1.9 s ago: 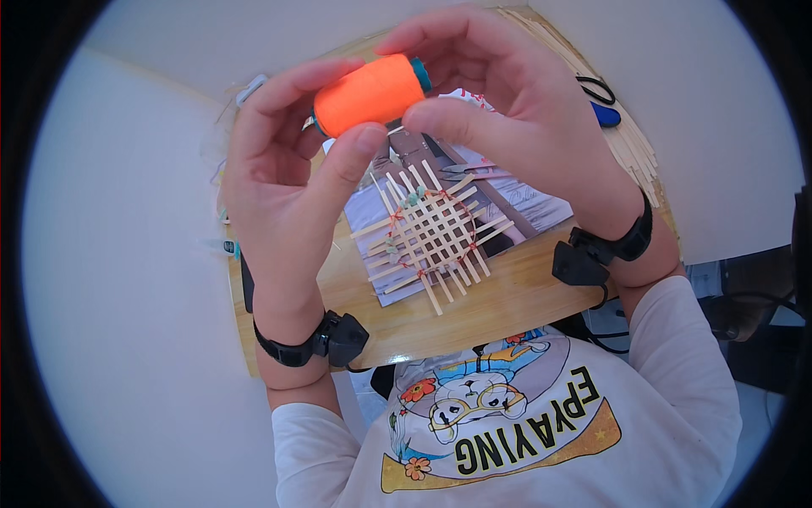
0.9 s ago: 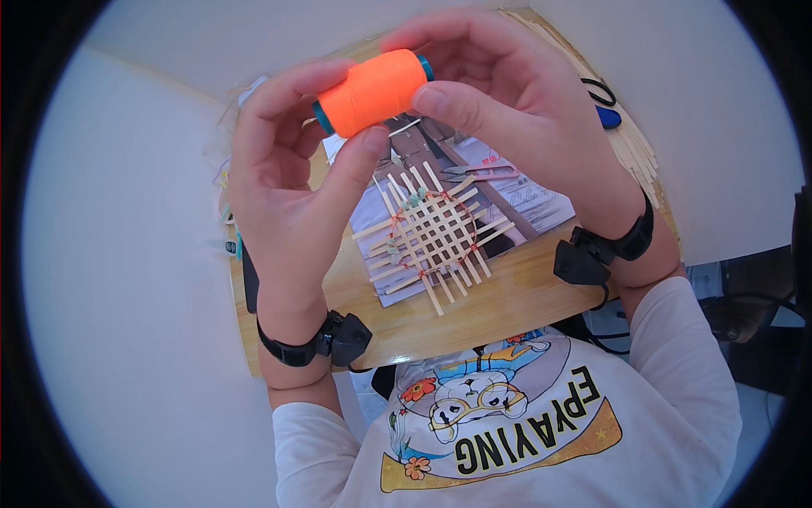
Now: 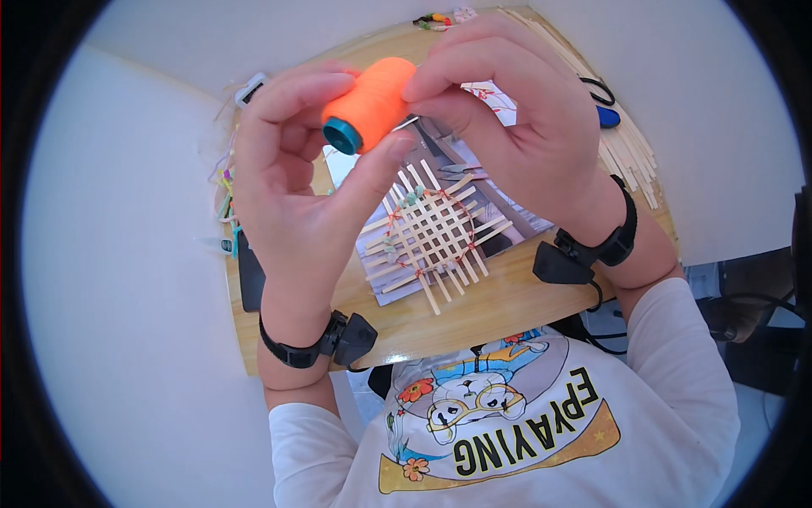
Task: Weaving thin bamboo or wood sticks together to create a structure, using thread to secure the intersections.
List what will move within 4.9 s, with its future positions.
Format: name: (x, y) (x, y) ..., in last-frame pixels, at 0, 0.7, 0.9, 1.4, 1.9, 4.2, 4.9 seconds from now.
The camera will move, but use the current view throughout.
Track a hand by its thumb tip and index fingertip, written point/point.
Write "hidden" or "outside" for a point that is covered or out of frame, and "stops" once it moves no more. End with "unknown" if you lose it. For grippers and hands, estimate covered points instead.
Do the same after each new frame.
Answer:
orange thread spool: (370, 104) (364, 101) (366, 106) (336, 93) (305, 113) (303, 108) (326, 114)
left hand: (394, 143)/(337, 74) (383, 132)/(336, 63) (389, 133)/(337, 67) (286, 80)/(350, 68) (281, 77)/(316, 87) (309, 87)/(328, 74) (325, 86)/(344, 65)
right hand: (413, 98)/(418, 78) (409, 110)/(403, 71) (420, 96)/(421, 75) (497, 12)/(473, 10) outside unknown

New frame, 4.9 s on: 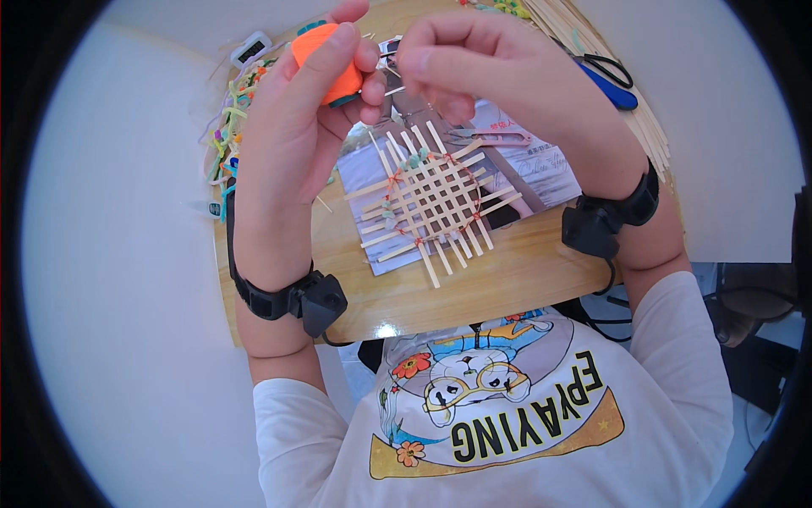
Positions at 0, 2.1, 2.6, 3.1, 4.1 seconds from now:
orange thread spool: (327, 62) (314, 75) (318, 71) (287, 85) (356, 113)
left hand: (329, 29)/(351, 13) (302, 49)/(326, 49) (302, 48)/(323, 53) (280, 55)/(291, 50) (446, 117)/(409, 69)

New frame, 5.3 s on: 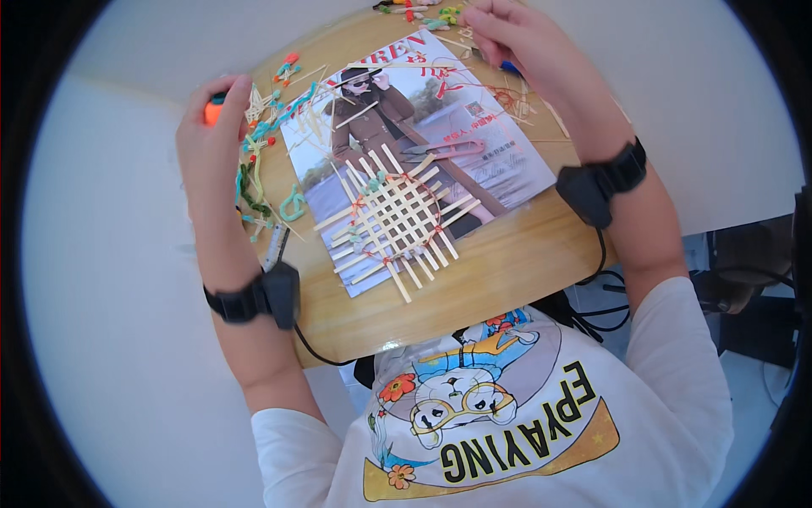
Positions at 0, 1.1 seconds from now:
orange thread spool: (216, 110) (226, 192)
left hand: (247, 75)/(242, 84) (182, 154)/(232, 108)
right hand: (460, 15)/(458, 27) outside

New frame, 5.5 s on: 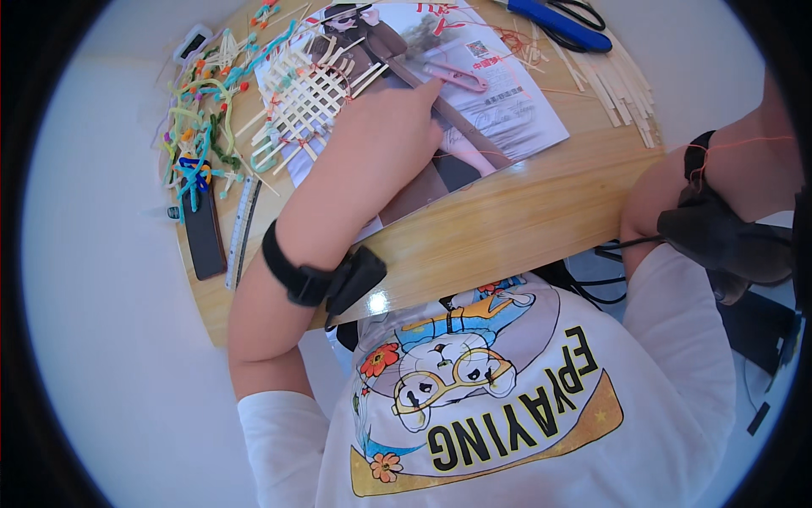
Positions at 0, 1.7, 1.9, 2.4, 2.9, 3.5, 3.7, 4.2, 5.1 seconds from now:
orange thread spool: hidden hidden hidden hidden (341, 88) (292, 137) (294, 130) (278, 137) (109, 192)
pink thread snips: (449, 76) (427, 24) (422, 34) (393, 87) stops
left hand: (432, 122)/(433, 86) (459, 62)/(444, 35) (479, 57)/(472, 33) (449, 164)/(451, 138) (381, 1)/outside (278, 63)/(317, 49) (286, 66)/(325, 55) (240, 90)/(302, 88) (90, 193)/(108, 149)

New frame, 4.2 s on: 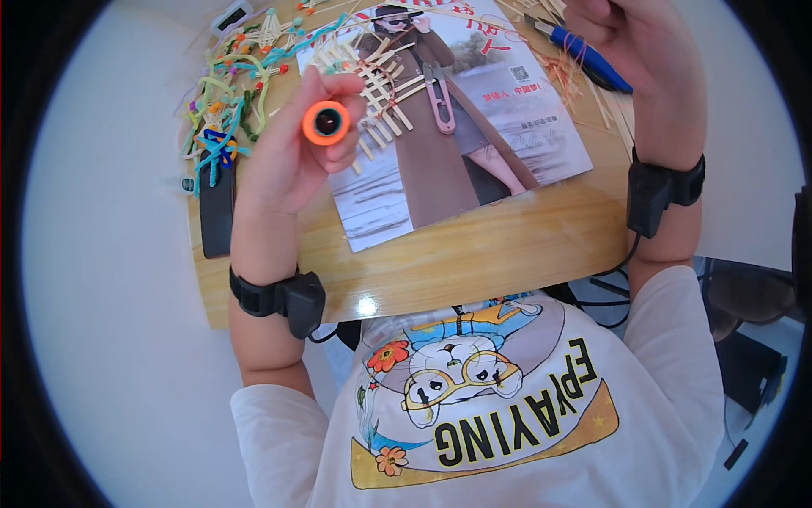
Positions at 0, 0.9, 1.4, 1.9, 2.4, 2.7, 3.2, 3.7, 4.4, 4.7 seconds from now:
orange thread spool: (326, 123) (135, 142) (79, 233) (423, 145) (420, 160) (373, 138) (370, 139) (383, 156) (321, 117) (274, 118)
left hand: (298, 69)/(358, 81) (115, 138)/(143, 96) (65, 225)/(70, 205) (486, 151)/(459, 146) (469, 175)/(447, 168) (422, 142)/(402, 138) (314, 73)/(405, 106) (341, 83)/(422, 126) (321, 82)/(338, 60) (270, 84)/(299, 48)

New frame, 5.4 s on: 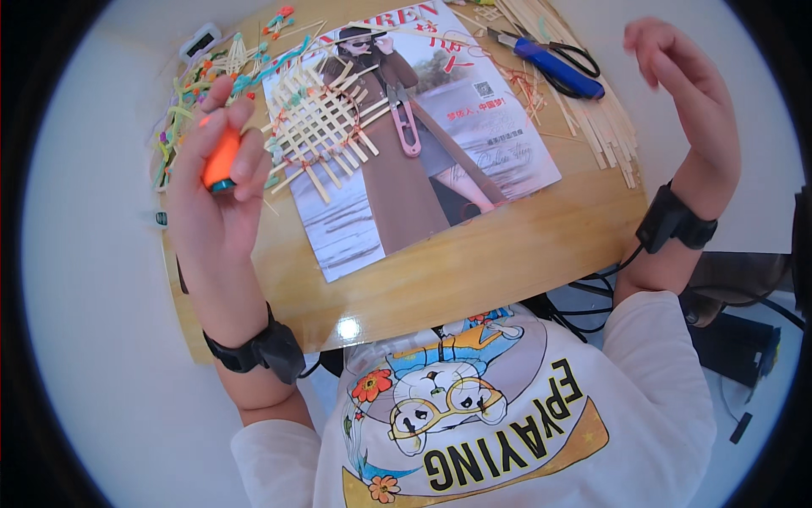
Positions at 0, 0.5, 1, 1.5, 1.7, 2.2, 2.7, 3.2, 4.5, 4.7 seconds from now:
orange thread spool: (221, 155) (336, 178) (342, 183) (317, 191) (318, 185) (331, 181) (328, 183) (330, 178) (90, 228) (86, 243)
left hand: (205, 118)/(232, 82) (366, 129)/(378, 137) (387, 153)/(382, 153) (317, 131)/(335, 136) (339, 139)/(357, 133) (377, 155)/(374, 119) (392, 171)/(372, 158) (397, 178)/(383, 144) (63, 210)/(71, 207) (57, 228)/(65, 224)
right hand: (633, 43)/(620, 49) (431, 136)/(423, 135) (416, 152)/(408, 147) (391, 258)/(391, 263) (415, 227)/(414, 236) (410, 127)/(403, 126) (390, 167)/(382, 172) (405, 153)/(395, 166) (645, 87)/(629, 88) (624, 86)/(614, 92)

